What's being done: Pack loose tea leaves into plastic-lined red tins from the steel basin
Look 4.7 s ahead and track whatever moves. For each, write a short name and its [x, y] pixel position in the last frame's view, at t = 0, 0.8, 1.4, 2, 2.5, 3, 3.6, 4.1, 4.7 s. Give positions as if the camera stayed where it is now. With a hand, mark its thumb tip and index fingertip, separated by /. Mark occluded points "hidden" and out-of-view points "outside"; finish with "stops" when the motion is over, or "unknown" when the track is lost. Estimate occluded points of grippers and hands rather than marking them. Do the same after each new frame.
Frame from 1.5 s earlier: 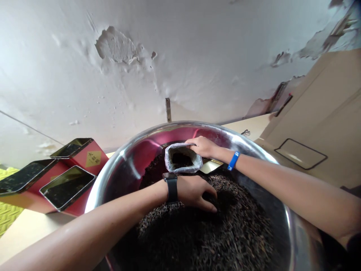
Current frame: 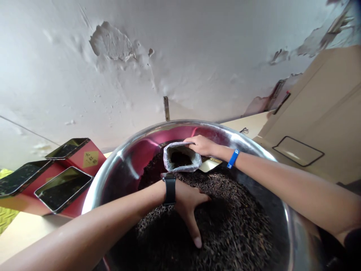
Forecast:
left hand: [202, 249]/[213, 201] [188, 162]/[195, 156] [218, 192]/[217, 185] [198, 242]/[210, 201] [201, 210]/[210, 204] [189, 157]/[193, 151] [231, 209]/[229, 186] [243, 266]/[251, 218] [226, 215]/[235, 196]

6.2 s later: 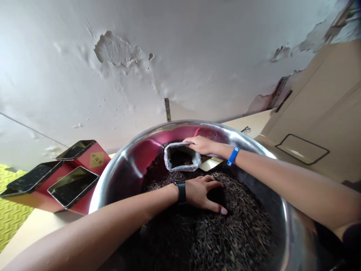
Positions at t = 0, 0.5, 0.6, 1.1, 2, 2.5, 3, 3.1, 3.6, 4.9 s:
left hand: [227, 218]/[225, 186] [229, 235]/[226, 205] [228, 232]/[226, 207] [212, 182]/[211, 173] [218, 218]/[209, 194] [199, 251]/[206, 208] [200, 227]/[204, 210] [199, 212]/[204, 201] [188, 162]/[194, 154] [226, 250]/[232, 208]

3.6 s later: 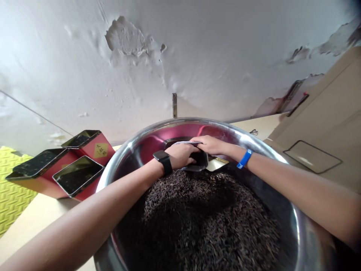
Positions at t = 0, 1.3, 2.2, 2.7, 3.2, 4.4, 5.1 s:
plastic-lined red tin: [191, 157] [188, 158] [193, 156] [193, 156] [191, 153] [185, 148] [187, 156]
left hand: [195, 160]/[201, 152] [234, 254]/[239, 210] [201, 163]/[204, 154] [195, 163]/[189, 167] [190, 142]/[190, 137] [175, 136]/[178, 136] [181, 143]/[184, 142]

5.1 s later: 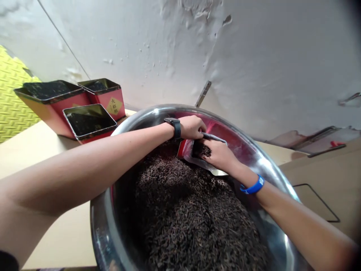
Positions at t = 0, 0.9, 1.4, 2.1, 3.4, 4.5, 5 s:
right hand: [201, 153]/[196, 142] [200, 152]/[196, 141] [193, 168]/[179, 155] [191, 237]/[172, 201] [217, 155]/[203, 154] [179, 200]/[174, 173] [183, 203]/[184, 194]

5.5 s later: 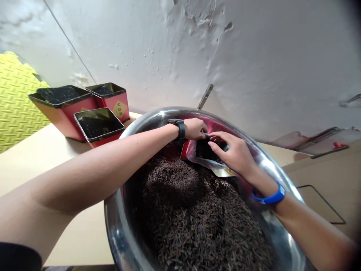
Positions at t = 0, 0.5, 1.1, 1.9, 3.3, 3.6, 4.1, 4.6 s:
left hand: [206, 137]/[206, 137] [206, 137]/[206, 137] [207, 136]/[209, 133] [213, 140]/[211, 139] [212, 141]/[209, 143] stops
right hand: [212, 144]/[209, 137] [193, 179]/[193, 181] [219, 143]/[214, 141] [219, 142]/[214, 141] [213, 145]/[210, 149] [214, 145]/[212, 150] [214, 146]/[208, 148] [214, 146]/[211, 148]

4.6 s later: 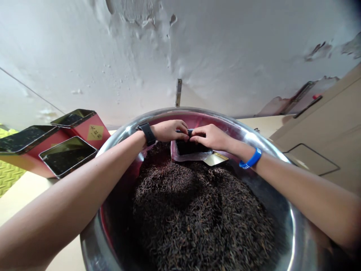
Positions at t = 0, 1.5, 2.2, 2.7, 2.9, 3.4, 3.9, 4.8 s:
plastic-lined red tin: [191, 148] [192, 148] [193, 148] [191, 148] [191, 146] [190, 144] [189, 142] [185, 139]
left hand: [189, 138]/[188, 140] [191, 138]/[193, 137] [193, 137]/[195, 137] [192, 139]/[193, 139] [194, 140]/[194, 140] [191, 135]/[191, 137] [186, 130]/[187, 130] [174, 126]/[176, 125]
right hand: [192, 140]/[191, 142] [199, 136]/[194, 141] [201, 137]/[198, 141] [199, 137]/[197, 141] [202, 138]/[202, 143] [197, 135]/[196, 140] [198, 131]/[193, 126] [179, 176]/[173, 163]

